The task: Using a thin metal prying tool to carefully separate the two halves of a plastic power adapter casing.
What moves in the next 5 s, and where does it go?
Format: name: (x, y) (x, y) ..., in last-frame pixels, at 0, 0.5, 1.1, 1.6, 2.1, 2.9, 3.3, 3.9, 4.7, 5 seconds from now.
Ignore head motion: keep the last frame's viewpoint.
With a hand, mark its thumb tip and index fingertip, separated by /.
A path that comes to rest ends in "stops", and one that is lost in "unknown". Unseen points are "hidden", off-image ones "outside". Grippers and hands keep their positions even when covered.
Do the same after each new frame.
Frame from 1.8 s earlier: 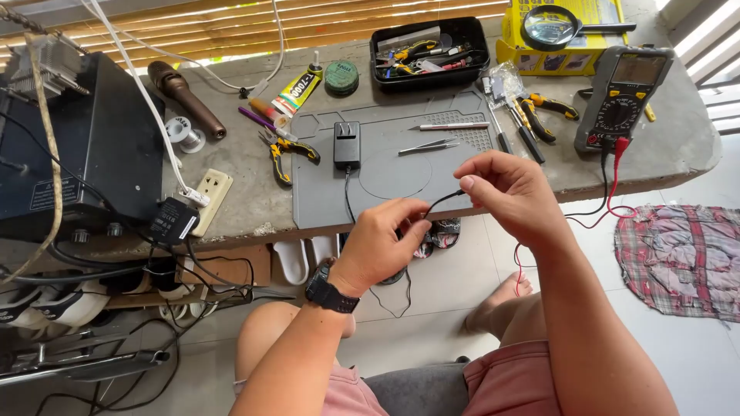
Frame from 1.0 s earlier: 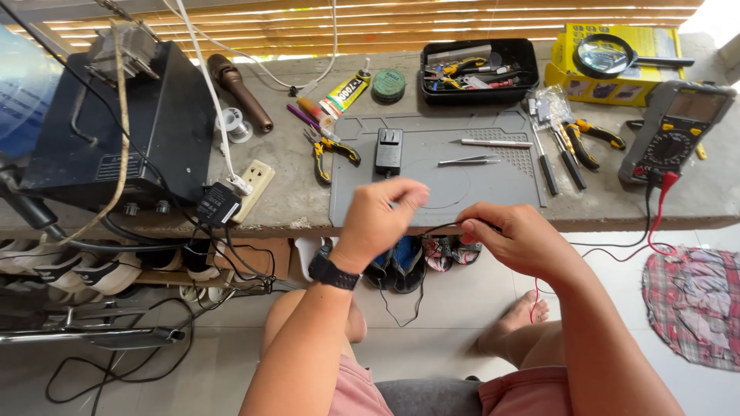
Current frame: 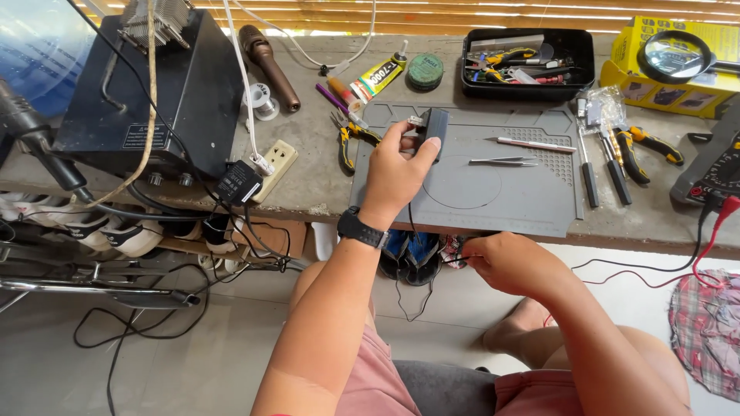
black power adapter with cable: (432, 134) (439, 147) (461, 163) (471, 153) (479, 160) (486, 168) (492, 166) (475, 152) (471, 150) (469, 146)
left hand: (436, 143)/(416, 126) (441, 144)/(428, 134) (468, 169)/(437, 147) (480, 165)/(447, 136) (489, 173)/(457, 140) (499, 195)/(477, 153) (492, 192)/(486, 146) (476, 157)/(482, 141) (454, 153)/(469, 117) (455, 149)/(464, 115)
right hand: (474, 261)/(472, 263) (466, 256)/(461, 258) (500, 186)/(494, 178) (501, 174)/(498, 169) (508, 180)/(503, 179) (489, 185)/(493, 138) (493, 185)/(496, 139) (519, 160)/(502, 140) (493, 176)/(497, 147) (486, 178)/(489, 143)

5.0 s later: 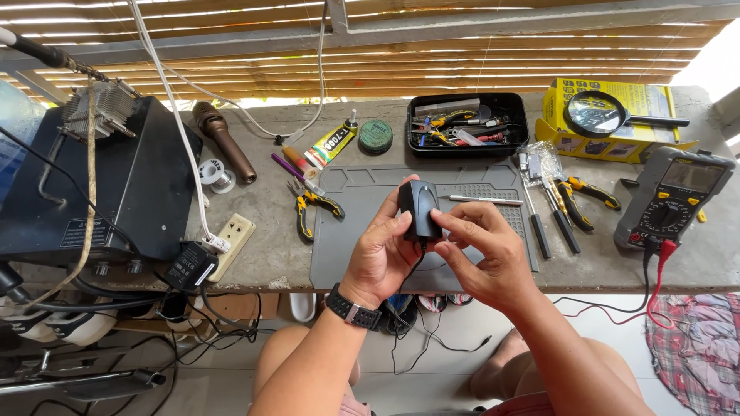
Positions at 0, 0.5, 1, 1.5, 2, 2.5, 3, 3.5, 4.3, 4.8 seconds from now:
black power adapter with cable: (420, 210) (411, 233) (410, 234) (413, 237) (407, 232) (402, 225) (393, 210) (398, 215) (398, 222) (408, 219)
metal tweezers: (460, 218) (460, 218) (460, 218) (460, 218) (460, 218) (460, 218) (460, 218) (460, 218) (477, 185) (486, 191)
left hand: (407, 214)/(413, 179) (399, 229)/(414, 194) (402, 226)/(412, 202) (406, 232)/(412, 208) (399, 220)/(410, 200) (389, 208)/(401, 194) (385, 204)/(384, 176) (406, 209)/(386, 184) (406, 213)/(398, 202) (416, 207)/(403, 197)
right hand: (438, 243)/(435, 212) (437, 239)/(438, 226) (427, 248)/(430, 232) (428, 251)/(432, 239) (440, 240)/(430, 232) (411, 260)/(407, 226) (454, 243)/(450, 262) (504, 217)/(501, 211) (487, 183)/(484, 176) (521, 195)/(518, 188)

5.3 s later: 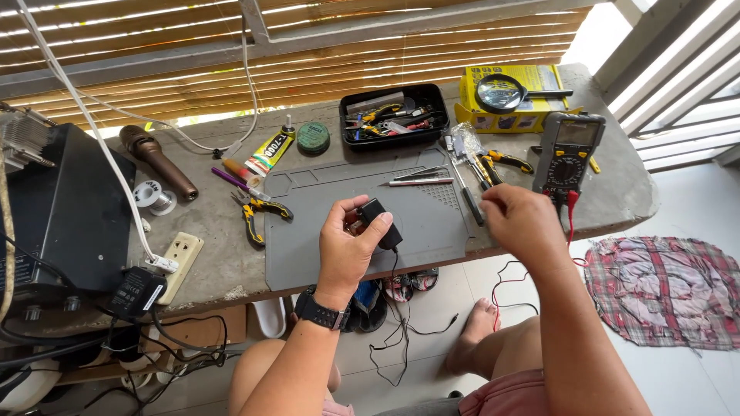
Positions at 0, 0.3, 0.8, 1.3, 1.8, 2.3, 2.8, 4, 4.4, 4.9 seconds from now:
black power adapter with cable: (379, 224) (386, 226) (387, 222) (382, 224) (377, 227) (374, 228) (375, 230) (387, 234) (386, 240) (390, 239)
thin black-handled screwdriver: (465, 190) (467, 194) (523, 185) (424, 209) (397, 214) (386, 214) (387, 213) (384, 210) (378, 211) (389, 210)
left hand: (389, 215)/(367, 199) (393, 218)/(368, 205) (394, 214)/(375, 200) (388, 211)/(374, 194) (383, 216)/(366, 203) (382, 217)/(359, 211) (382, 220)/(357, 220) (379, 215)/(398, 215) (399, 213)/(409, 210) (399, 221)/(402, 221)
right hand: (486, 204)/(483, 197) (474, 213)/(476, 197) (539, 173)/(533, 166) (451, 198)/(469, 163) (432, 207)/(445, 171) (429, 208)/(433, 175) (427, 207)/(432, 173) (412, 208)/(405, 172) (410, 207)/(400, 169) (403, 104)/(336, 80)

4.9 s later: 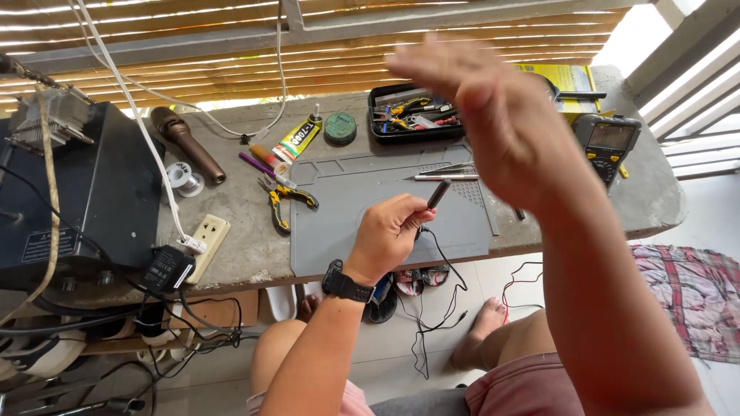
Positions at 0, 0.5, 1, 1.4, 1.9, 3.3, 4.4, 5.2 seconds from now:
black power adapter with cable: (416, 231) hidden hidden hidden hidden (408, 229) (410, 229) (402, 227)
thin black-handled screwdriver: (434, 200) (434, 201) (433, 201) (433, 208) hidden (437, 239) stops
left hand: (427, 213)/(430, 214) (434, 210)/(432, 219) (434, 211)/(431, 222) (436, 214)/(440, 213) (432, 212)/(431, 213) (419, 247)/(409, 218) (423, 249)/(415, 220) (402, 248)/(404, 193)
right hand: (482, 94)/(392, 69) (439, 70)/(365, 106) (424, 86)/(365, 120) (367, 136)/(372, 168) (375, 146)/(391, 177) (453, 254)/(428, 236) (445, 244)/(432, 235) (451, 243)/(438, 234)

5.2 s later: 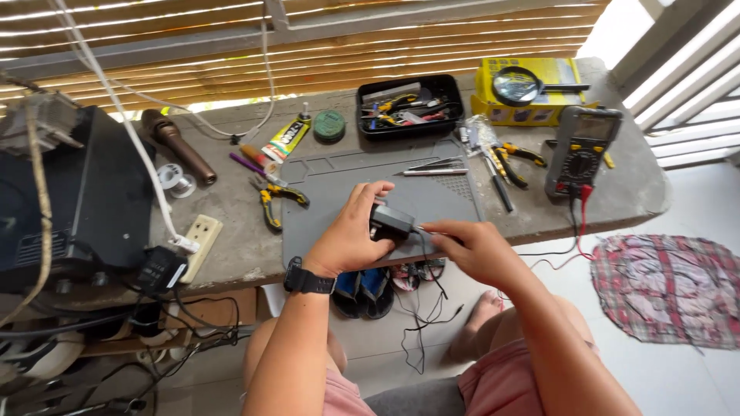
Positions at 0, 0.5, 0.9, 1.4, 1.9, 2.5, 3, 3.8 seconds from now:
black power adapter with cable: (391, 223) (385, 212) (392, 202) (396, 205) (400, 205) (408, 199) (402, 195) (396, 197)
thin black-handled screwdriver: (428, 230) (427, 217) (431, 210) (434, 209) (434, 209) (434, 225) stops
left hand: (391, 245)/(391, 190) (399, 219)/(380, 181) (396, 225)/(385, 169) (395, 233)/(383, 170) (402, 237)/(386, 169) (420, 235)/(395, 171) (409, 222)/(389, 173) (395, 206)/(388, 186)
right hand: (439, 238)/(426, 229) (406, 236)/(399, 206) (403, 223)/(401, 206) (411, 218)/(407, 209) (414, 217)/(408, 208) (426, 204)/(409, 204) (426, 202)/(409, 206) (422, 207)/(406, 207)

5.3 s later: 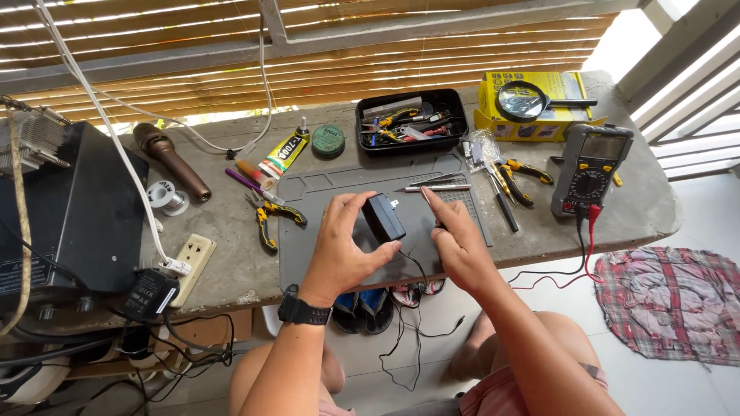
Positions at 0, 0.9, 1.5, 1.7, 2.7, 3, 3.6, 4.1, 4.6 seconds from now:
thin black-handled screwdriver: (437, 220) (443, 195) (398, 200) (398, 198) (414, 192) (396, 203) (391, 206) (388, 208) (383, 214)
left hand: (400, 245)/(375, 191) (392, 243)/(369, 189) (384, 248)/(361, 192) stops
right hand: (441, 232)/(426, 190) (457, 196)/(445, 180) (402, 195)/(407, 154) (402, 195)/(404, 154) (418, 192)/(426, 149) (397, 204)/(399, 168) (390, 212)/(382, 178) (387, 213)/(376, 196) (383, 215)/(372, 207)

